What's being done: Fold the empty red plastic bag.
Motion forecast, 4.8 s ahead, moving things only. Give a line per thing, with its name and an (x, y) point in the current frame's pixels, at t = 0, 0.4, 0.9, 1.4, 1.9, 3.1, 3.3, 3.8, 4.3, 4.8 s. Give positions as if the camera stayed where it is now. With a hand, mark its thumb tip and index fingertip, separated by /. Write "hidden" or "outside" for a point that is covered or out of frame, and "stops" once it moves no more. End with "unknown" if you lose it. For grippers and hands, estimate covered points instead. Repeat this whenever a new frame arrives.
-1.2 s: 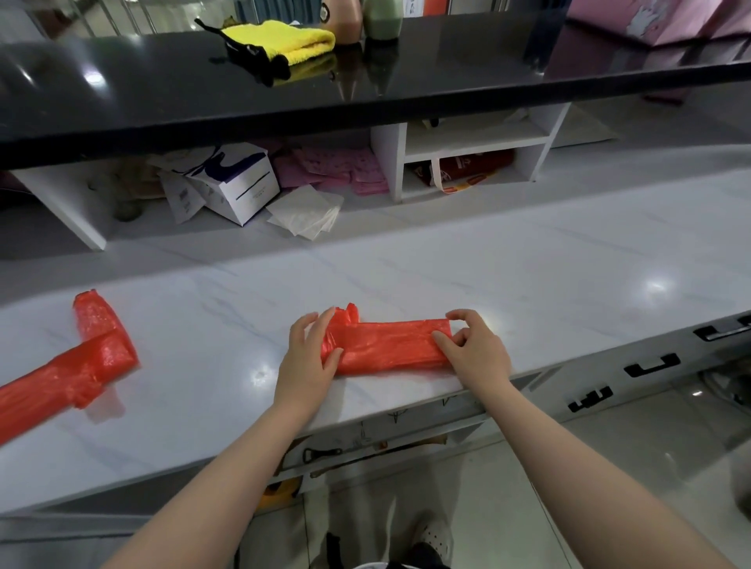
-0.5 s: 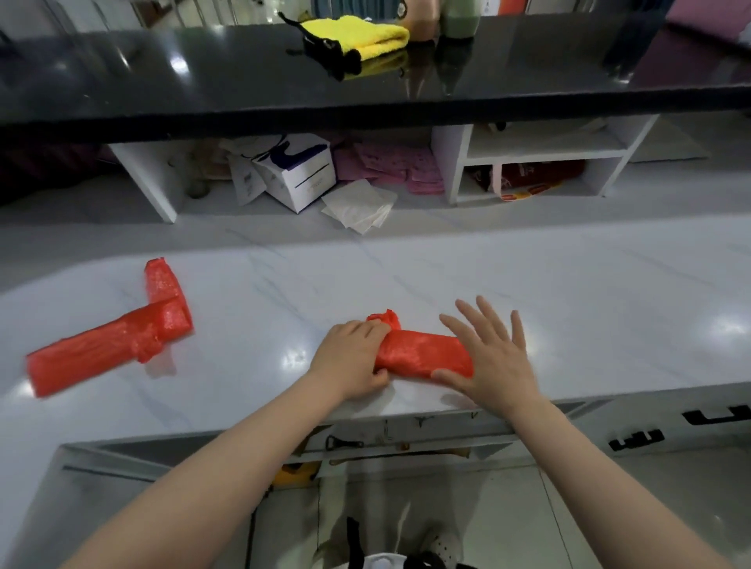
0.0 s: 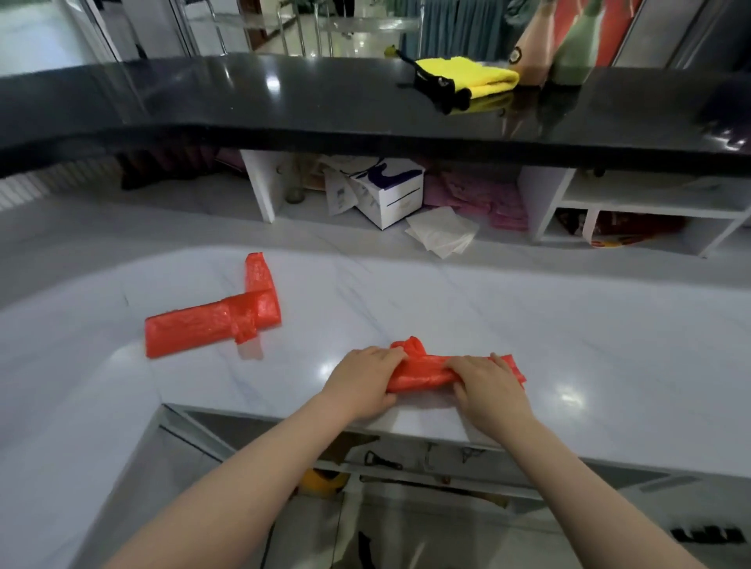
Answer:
folded red plastic bag: (444, 371) (357, 361) (344, 335) (358, 321) (361, 299) (347, 293) (353, 294) (354, 299) (367, 298) (266, 298)
folded red plastic bag with protruding handles: (218, 320) (218, 320) (218, 320) (218, 320) (218, 320) (221, 308) (218, 320) (222, 310) (242, 312) (222, 277)
left hand: (399, 393)/(406, 352) (314, 367)/(327, 357) (298, 341)/(294, 317) (317, 330)/(334, 302) (332, 304)/(337, 270) (202, 315)/(193, 331) (203, 314)/(197, 319) (242, 311)/(240, 287) (230, 295)/(242, 288) (227, 293)/(230, 285)
right hand: (455, 378)/(440, 361) (379, 360)/(367, 353) (372, 330)/(391, 320) (382, 308)/(396, 292) (367, 305)/(364, 278) (269, 315)/(263, 272) (281, 313)/(284, 269) (312, 336)/(304, 299) (324, 302)/(312, 284) (254, 265)/(256, 261)

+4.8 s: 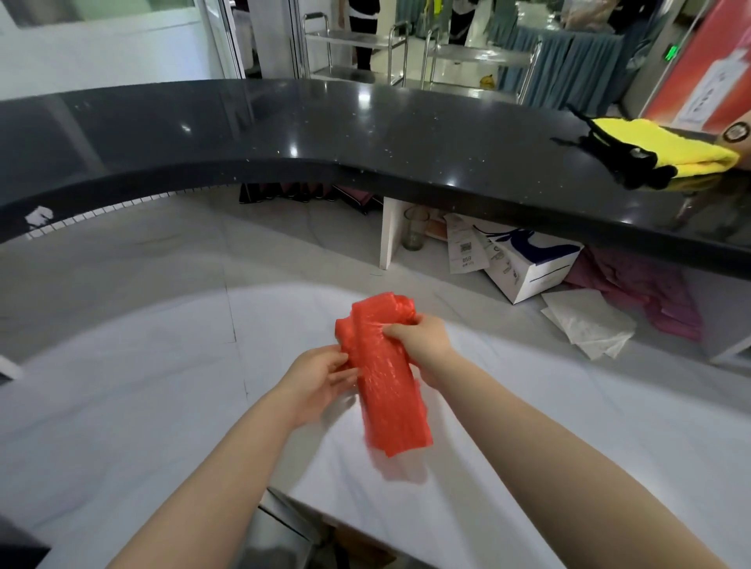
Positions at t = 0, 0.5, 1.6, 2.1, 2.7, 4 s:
folded red plastic bag: (390, 375) (384, 384) (688, 432) outside hidden hidden
left hand: (348, 360)/(355, 355) (341, 367)/(352, 357) (635, 385)/(637, 379) outside unknown
right hand: (381, 333)/(385, 329) (366, 344)/(384, 325) (732, 500)/(750, 475) outside unknown

